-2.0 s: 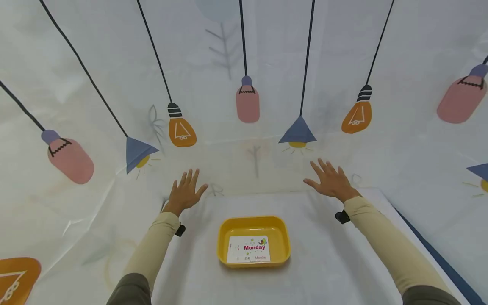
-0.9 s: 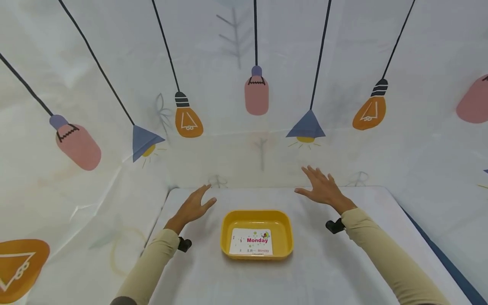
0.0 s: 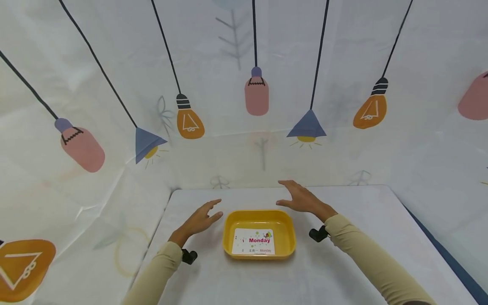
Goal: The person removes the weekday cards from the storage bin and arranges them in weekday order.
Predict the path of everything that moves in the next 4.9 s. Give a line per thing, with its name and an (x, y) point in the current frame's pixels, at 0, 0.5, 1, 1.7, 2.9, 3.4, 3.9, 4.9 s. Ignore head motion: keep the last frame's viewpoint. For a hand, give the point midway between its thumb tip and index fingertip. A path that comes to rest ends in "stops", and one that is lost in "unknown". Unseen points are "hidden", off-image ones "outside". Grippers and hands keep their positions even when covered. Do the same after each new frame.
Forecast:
left hand: (223, 208) (225, 218) (228, 224) stops
right hand: (280, 195) (268, 204) (261, 217) (258, 225) (259, 236) (258, 241) (258, 242) (254, 235)

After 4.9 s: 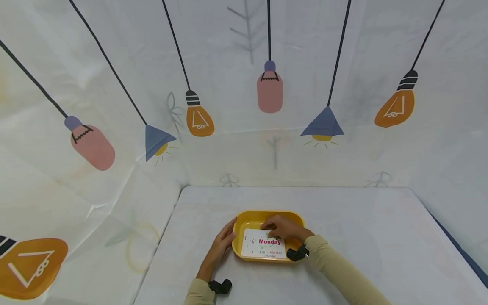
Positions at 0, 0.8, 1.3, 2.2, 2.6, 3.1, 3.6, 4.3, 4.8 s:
white Monday card: (271, 244) (269, 244) (267, 243) (306, 219) (319, 212) (328, 204) (328, 200) (325, 202) (324, 203)
right hand: (265, 237) (265, 233) (264, 233) (307, 209) (321, 202) (331, 195) (331, 196) (329, 200) (328, 203)

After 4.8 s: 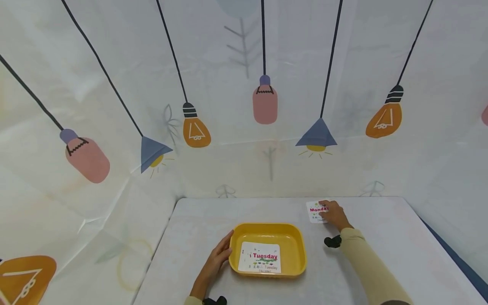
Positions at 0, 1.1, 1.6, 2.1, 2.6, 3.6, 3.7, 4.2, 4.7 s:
right hand: (323, 212) (329, 210) (323, 206) (307, 206) (288, 208) (264, 230) (263, 231) (261, 237) (259, 242)

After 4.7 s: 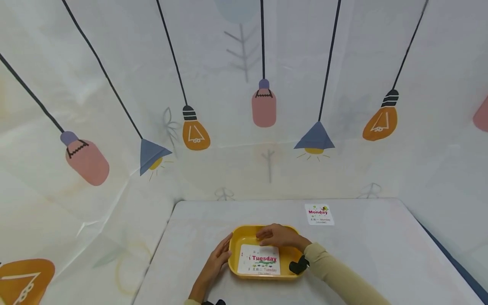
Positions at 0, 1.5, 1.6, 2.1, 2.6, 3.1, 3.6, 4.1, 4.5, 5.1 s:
white Tuesday card: (265, 261) (264, 259) (264, 259) (264, 256) (264, 254) (264, 251) (268, 243) (278, 228) (290, 223) (318, 214)
right hand: (258, 245) (259, 253) (259, 252) (258, 250) (260, 250) (260, 244) (268, 236) (281, 223) (294, 218) (325, 211)

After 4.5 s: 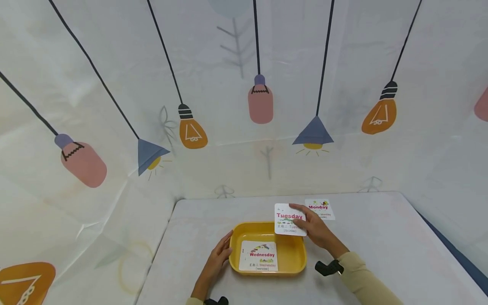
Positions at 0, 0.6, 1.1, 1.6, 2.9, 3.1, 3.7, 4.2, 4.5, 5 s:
white Tuesday card: (290, 219) (316, 210) (344, 201) (346, 205) (345, 209) stops
right hand: (293, 215) (324, 207) (351, 198) (353, 202) (351, 209) (350, 211) (350, 211) (350, 212) (350, 211) (366, 206)

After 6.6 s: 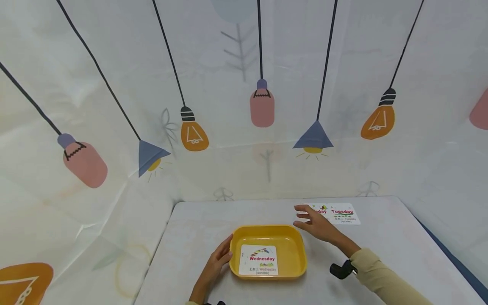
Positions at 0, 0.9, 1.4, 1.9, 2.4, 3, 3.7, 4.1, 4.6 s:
right hand: (295, 218) (269, 228) (261, 233) (256, 237) (255, 241) (254, 246) (255, 255) stops

